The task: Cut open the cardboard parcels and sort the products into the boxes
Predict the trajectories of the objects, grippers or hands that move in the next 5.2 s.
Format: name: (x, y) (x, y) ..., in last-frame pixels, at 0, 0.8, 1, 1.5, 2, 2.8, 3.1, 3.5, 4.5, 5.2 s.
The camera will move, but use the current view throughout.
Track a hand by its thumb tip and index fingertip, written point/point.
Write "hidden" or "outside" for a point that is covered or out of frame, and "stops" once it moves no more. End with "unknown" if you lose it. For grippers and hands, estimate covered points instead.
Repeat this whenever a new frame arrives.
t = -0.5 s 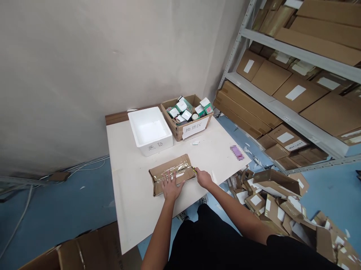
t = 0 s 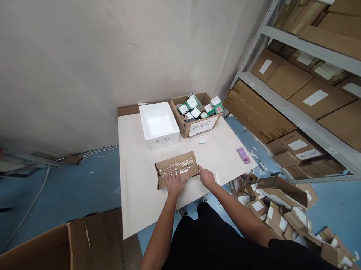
small brown cardboard parcel: (177, 170) (187, 170) (187, 168) (191, 169) (195, 167) (196, 167) (200, 168) (196, 168) (187, 175) (187, 176)
yellow and black utility knife: (201, 170) (220, 158) stops
product in translucent plastic wrap: hidden hidden hidden hidden (224, 167) (224, 167) (224, 167) (224, 167) (204, 172) (184, 171)
left hand: (187, 178)/(179, 168) (195, 172)/(187, 167) (186, 171)/(180, 163) (188, 169)/(181, 166) (184, 164)/(186, 171) (180, 170)/(175, 164) (181, 178)/(173, 166) (192, 167)/(192, 160) (174, 165)/(173, 153) (169, 169)/(172, 158)
right hand: (203, 174)/(199, 168) (219, 160)/(221, 158) (207, 161)/(210, 156) (199, 158)/(201, 150) (200, 152)/(200, 145) unknown

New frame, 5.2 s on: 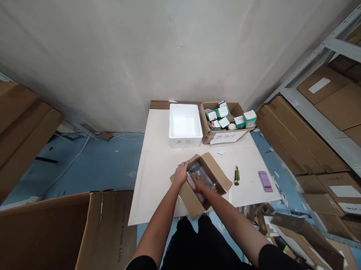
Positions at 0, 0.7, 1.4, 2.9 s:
small brown cardboard parcel: (199, 184) (201, 183) (199, 184) (159, 180)
product in translucent plastic wrap: (201, 181) (202, 185) (203, 190) (220, 190)
left hand: (184, 171)/(188, 160) (185, 171)/(189, 159) (185, 170)/(189, 160) (148, 163)/(155, 152)

